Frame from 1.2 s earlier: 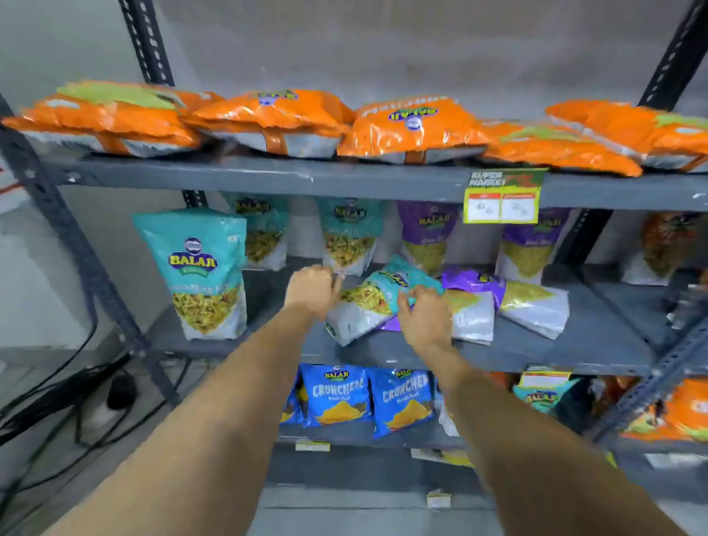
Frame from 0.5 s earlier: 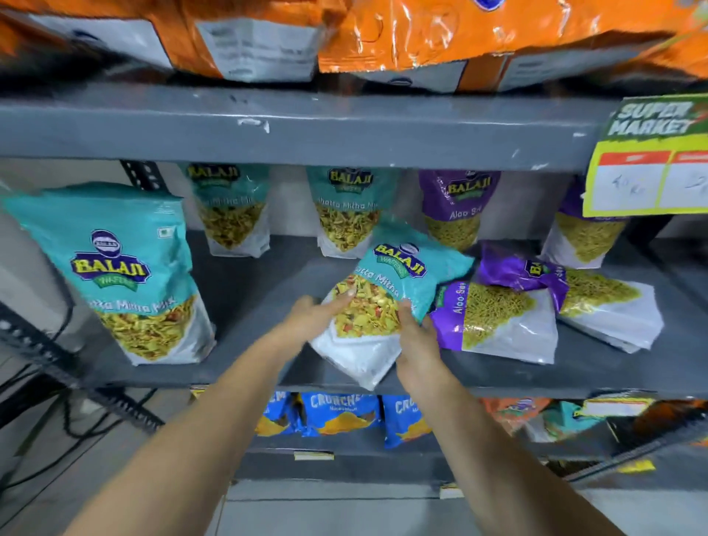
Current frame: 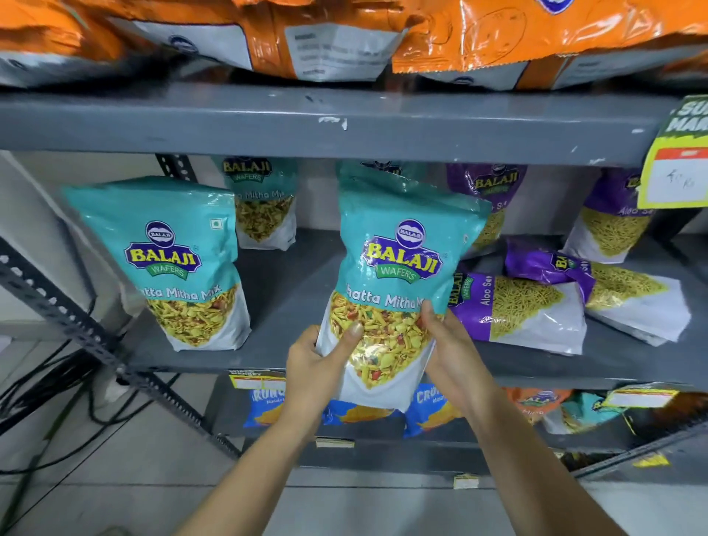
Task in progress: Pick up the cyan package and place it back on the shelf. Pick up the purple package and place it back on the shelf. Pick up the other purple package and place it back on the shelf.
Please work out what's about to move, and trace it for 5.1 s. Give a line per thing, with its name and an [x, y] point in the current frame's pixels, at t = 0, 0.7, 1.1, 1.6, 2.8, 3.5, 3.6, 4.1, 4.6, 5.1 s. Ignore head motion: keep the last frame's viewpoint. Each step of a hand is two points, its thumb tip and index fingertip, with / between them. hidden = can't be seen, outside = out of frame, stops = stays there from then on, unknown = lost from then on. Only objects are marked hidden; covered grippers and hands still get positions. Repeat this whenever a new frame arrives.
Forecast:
cyan Balaji Khatta Mitha Mix pouch: [393, 290] [328, 269] stops
purple Balaji Aloo Sev pouch: [511, 312] [511, 312] [489, 315] [512, 325] [507, 267] stops
purple Balaji Aloo Sev pouch: [603, 287] [603, 287] [603, 287] [603, 287] [603, 287] [638, 312] [662, 308] [702, 310] outside outside
left hand: [361, 326]/[348, 345] [325, 318]/[301, 320] [492, 309]/[493, 317] [494, 327]/[500, 327] [577, 303]/[581, 329] [627, 319]/[613, 316] [646, 326]/[629, 314] [658, 283]/[660, 273] [699, 249]/[672, 234] outside/[669, 311]
right hand: [420, 304]/[405, 292] [444, 273]/[437, 271] [509, 318]/[533, 312] [567, 314]/[548, 332] [628, 283]/[643, 269] [670, 310]/[642, 318] [700, 318]/[668, 320] outside outside outside

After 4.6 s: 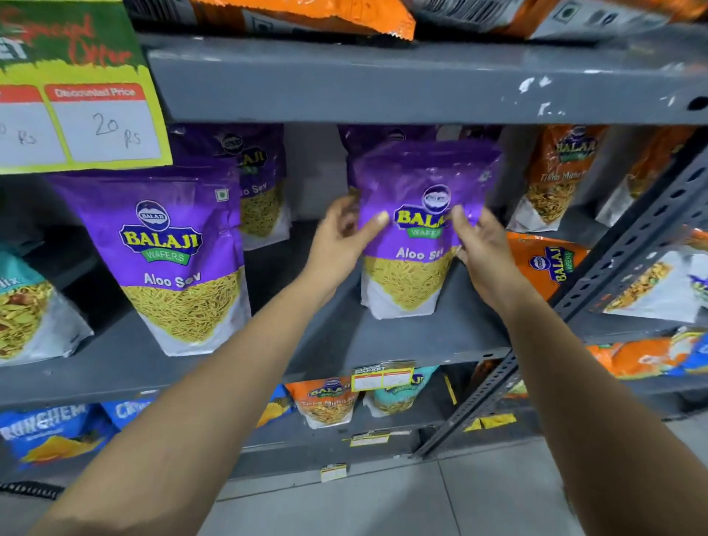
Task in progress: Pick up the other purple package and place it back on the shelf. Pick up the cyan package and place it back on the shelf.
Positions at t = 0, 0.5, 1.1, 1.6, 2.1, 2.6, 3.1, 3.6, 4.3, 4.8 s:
cyan Balaji Khatta Mitha Mix pouch: [24, 309] [24, 309] [24, 309] [24, 309] [24, 309] [24, 309] outside [30, 274] [55, 265] [51, 266]
purple Balaji Aloo Sev pouch: [166, 260] [166, 260] [166, 260] [241, 264] [243, 263] stops
purple Balaji Aloo Sev pouch: [418, 230] [453, 246] stops
left hand: [384, 223]/[368, 208] [429, 317]/[400, 288] [123, 290]/[78, 293] [236, 311]/[217, 291] [238, 319]/[222, 279] [162, 344]/[143, 314] outside outside [28, 351]/[21, 311] [18, 350]/[12, 312]
right hand: [449, 212]/[446, 206] [446, 311]/[453, 278] [253, 301]/[299, 258] [255, 307]/[271, 271] [269, 310]/[281, 272] [249, 322]/[316, 285] outside/[48, 295] [23, 268]/[50, 242] [23, 368]/[89, 309] [9, 368]/[99, 302]

